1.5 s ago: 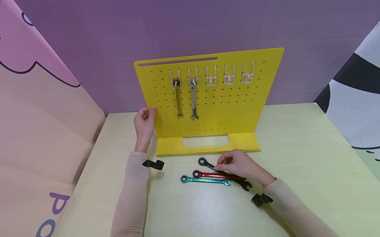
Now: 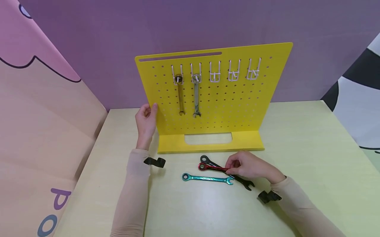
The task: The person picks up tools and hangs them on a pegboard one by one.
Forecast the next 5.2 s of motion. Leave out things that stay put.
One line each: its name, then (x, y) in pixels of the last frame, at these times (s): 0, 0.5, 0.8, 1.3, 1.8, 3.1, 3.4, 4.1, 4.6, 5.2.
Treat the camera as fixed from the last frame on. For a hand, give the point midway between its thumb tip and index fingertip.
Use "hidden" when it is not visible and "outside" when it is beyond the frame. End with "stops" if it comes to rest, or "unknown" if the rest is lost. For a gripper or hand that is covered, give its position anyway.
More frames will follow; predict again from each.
red wrench: (223, 169) (222, 169) (222, 169) (222, 166) (222, 160) (224, 147) (225, 144) (228, 137) (228, 130) (227, 124)
right hand: (232, 171) (231, 170) (231, 169) (231, 165) (231, 161) (232, 149) (233, 146) (237, 140) (237, 135) (235, 129)

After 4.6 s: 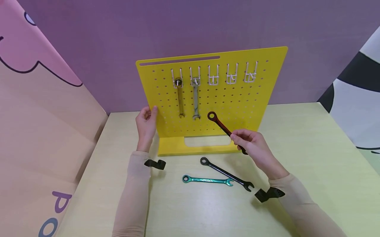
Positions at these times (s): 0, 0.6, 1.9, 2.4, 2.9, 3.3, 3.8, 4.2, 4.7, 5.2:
red wrench: (227, 132) (226, 126) (224, 111) (224, 107) (224, 104) (225, 103) stops
right hand: (236, 136) (234, 130) (232, 117) (232, 113) (232, 110) (232, 108) (232, 107) stops

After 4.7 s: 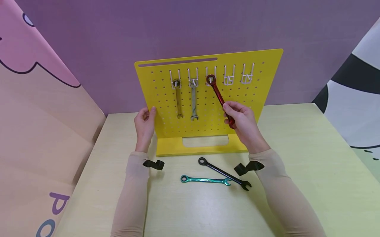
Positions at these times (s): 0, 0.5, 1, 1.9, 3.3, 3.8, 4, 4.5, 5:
red wrench: (221, 101) (221, 102) (216, 101) (210, 99) stops
right hand: (228, 106) (227, 106) (223, 107) (216, 110) (218, 126) (216, 142) (217, 146) (222, 159) (222, 170)

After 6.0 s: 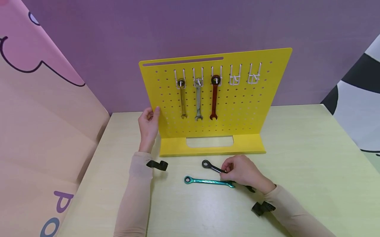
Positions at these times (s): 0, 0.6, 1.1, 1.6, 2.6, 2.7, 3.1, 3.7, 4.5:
black wrench: (229, 176) (230, 174) (230, 171) (230, 165) (229, 163) (229, 162) (232, 158) (232, 149) (237, 140)
right hand: (227, 174) (228, 170) (228, 167) (230, 159) (230, 156) (230, 155) (233, 151) (233, 143) (240, 133)

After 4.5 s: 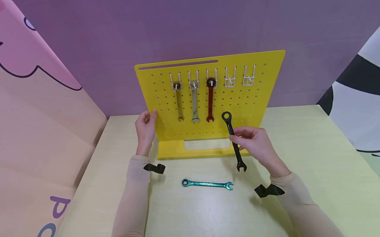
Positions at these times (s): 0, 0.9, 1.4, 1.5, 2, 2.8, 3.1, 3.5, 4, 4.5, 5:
black wrench: (234, 142) (235, 131) (236, 125) (236, 125) (234, 122) (235, 114) (235, 113) (234, 112) (234, 111) (232, 109) (232, 108)
right hand: (237, 135) (238, 125) (239, 119) (240, 118) (237, 115) (238, 108) (239, 107) (239, 106) (237, 104) (237, 102) (236, 101)

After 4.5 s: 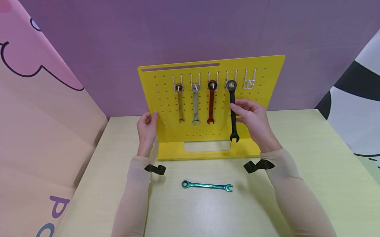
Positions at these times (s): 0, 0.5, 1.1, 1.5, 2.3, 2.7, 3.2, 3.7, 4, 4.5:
black wrench: (233, 111) (232, 110) (229, 107) (229, 105) stops
right hand: (237, 105) (236, 103) (234, 103) (233, 105) (232, 112) (232, 117) (232, 121) (227, 134) (223, 148) (219, 172)

